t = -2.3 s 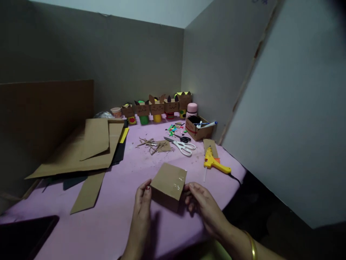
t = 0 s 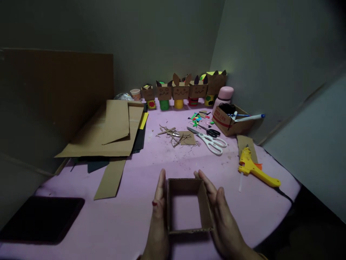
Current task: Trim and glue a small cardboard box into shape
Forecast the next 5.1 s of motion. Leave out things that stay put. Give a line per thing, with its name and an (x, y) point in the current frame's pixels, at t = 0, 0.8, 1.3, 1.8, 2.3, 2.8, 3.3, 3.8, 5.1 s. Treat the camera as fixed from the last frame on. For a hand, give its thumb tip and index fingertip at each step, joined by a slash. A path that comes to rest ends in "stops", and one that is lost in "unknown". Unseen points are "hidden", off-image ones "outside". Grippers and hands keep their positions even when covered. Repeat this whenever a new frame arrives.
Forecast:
small open cardboard box: (188, 206) (189, 205) (193, 207) (198, 185) (200, 187) (199, 185) (203, 184) (197, 195) (199, 203)
left hand: (151, 196)/(161, 174) (154, 198)/(166, 172) (187, 231)/(164, 178) (199, 215)/(171, 164) (200, 212)/(177, 163) (205, 220)/(205, 178) unknown
right hand: (218, 187)/(200, 172) (221, 183)/(206, 164) (211, 180)/(202, 170) (222, 175)/(212, 164) (219, 170)/(207, 159) (213, 176)/(207, 164) (224, 171)/(213, 160) (221, 176)/(211, 168) (218, 219)/(204, 204)

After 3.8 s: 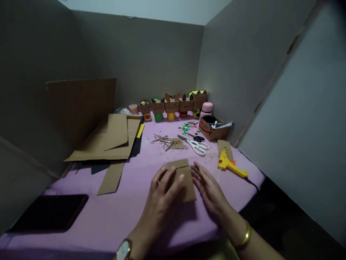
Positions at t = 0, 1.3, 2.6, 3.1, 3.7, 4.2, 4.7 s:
small open cardboard box: (181, 181) (181, 185) (183, 191) (180, 194) (177, 198) stops
left hand: (170, 193)/(183, 175) (175, 198)/(176, 187) (192, 230)/(208, 221) (184, 212)/(160, 179) (169, 211)/(151, 180) (164, 190)/(153, 175) (150, 177)/(148, 167)
right hand: (199, 166)/(194, 163) (193, 192)/(185, 186) unknown

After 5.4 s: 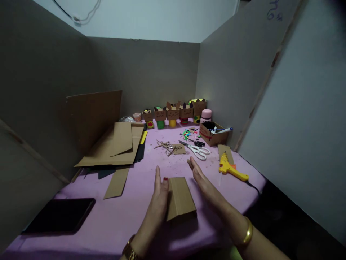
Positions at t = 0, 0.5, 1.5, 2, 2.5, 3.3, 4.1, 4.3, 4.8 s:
left hand: (165, 175)/(156, 167) (177, 184)/(156, 169) (159, 185)/(159, 176) (168, 208)/(148, 181) unknown
right hand: (192, 170)/(188, 157) (188, 180)/(183, 166) (190, 188)/(184, 174) (192, 194)/(188, 174) (193, 189)/(185, 175) (199, 181)/(185, 170) (197, 180)/(184, 170) (196, 185)/(185, 171) (200, 176)/(182, 174)

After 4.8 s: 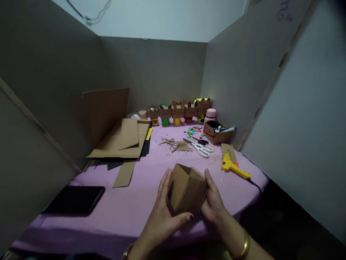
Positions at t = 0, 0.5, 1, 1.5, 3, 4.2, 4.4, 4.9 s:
small open cardboard box: (188, 190) (192, 188) (199, 185) (189, 198) (188, 207) (181, 184) (183, 184) (181, 188)
left hand: (190, 213)/(171, 172) (186, 209)/(193, 193) (172, 197)/(169, 180) (168, 192)/(173, 181) (178, 199)/(183, 190) (174, 194)/(177, 188) (177, 199)/(178, 192) (176, 198)/(180, 191)
right hand: (203, 169)/(187, 167) (207, 170)/(190, 174) (218, 190)/(216, 165) (210, 229)/(206, 174) (197, 200)/(190, 191) (196, 193)/(188, 190) (194, 198)/(189, 191) (191, 206)/(185, 195)

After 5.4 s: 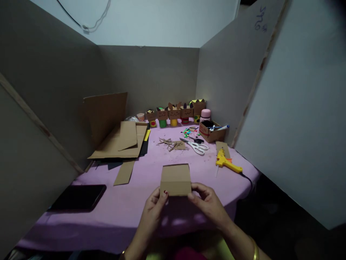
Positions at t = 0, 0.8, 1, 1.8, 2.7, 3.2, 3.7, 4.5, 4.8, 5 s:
small open cardboard box: (176, 181) (175, 190) (174, 186) (178, 179) (174, 160) (171, 162) (163, 146) (167, 150) (169, 151) (168, 148)
left hand: (169, 190)/(171, 182) (160, 183)/(162, 183) (165, 183)/(167, 184) (171, 195)/(171, 184) (176, 187)/(176, 183) (166, 160)/(157, 149) (162, 151)/(150, 139) (160, 150)/(156, 141) (164, 151)/(159, 142) (164, 155)/(157, 140)
right hand: (188, 193)/(184, 189) (191, 188)/(190, 178) (195, 183)/(193, 177) (190, 187)/(187, 181) (183, 159)/(176, 158) (178, 158)/(171, 155) (167, 158)/(170, 140) (170, 149)/(173, 140) (171, 148)/(175, 140) (169, 150)/(174, 138)

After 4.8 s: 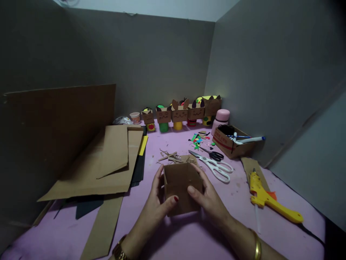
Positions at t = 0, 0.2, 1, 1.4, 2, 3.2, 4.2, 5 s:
small open cardboard box: (183, 189) (181, 183) (172, 180) (171, 182) (161, 170) (166, 174) (166, 174) (163, 177)
left hand: (176, 194)/(163, 165) (176, 200)/(161, 162) (169, 198)/(156, 160) (166, 199)/(150, 161) (166, 185)/(141, 157) unknown
right hand: (189, 189)/(191, 164) (185, 193)/(189, 161) (181, 200)/(186, 161) (187, 193)/(187, 174) (179, 191)/(182, 180) (180, 183)/(180, 156) (172, 185)/(178, 156) (173, 196)/(179, 162)

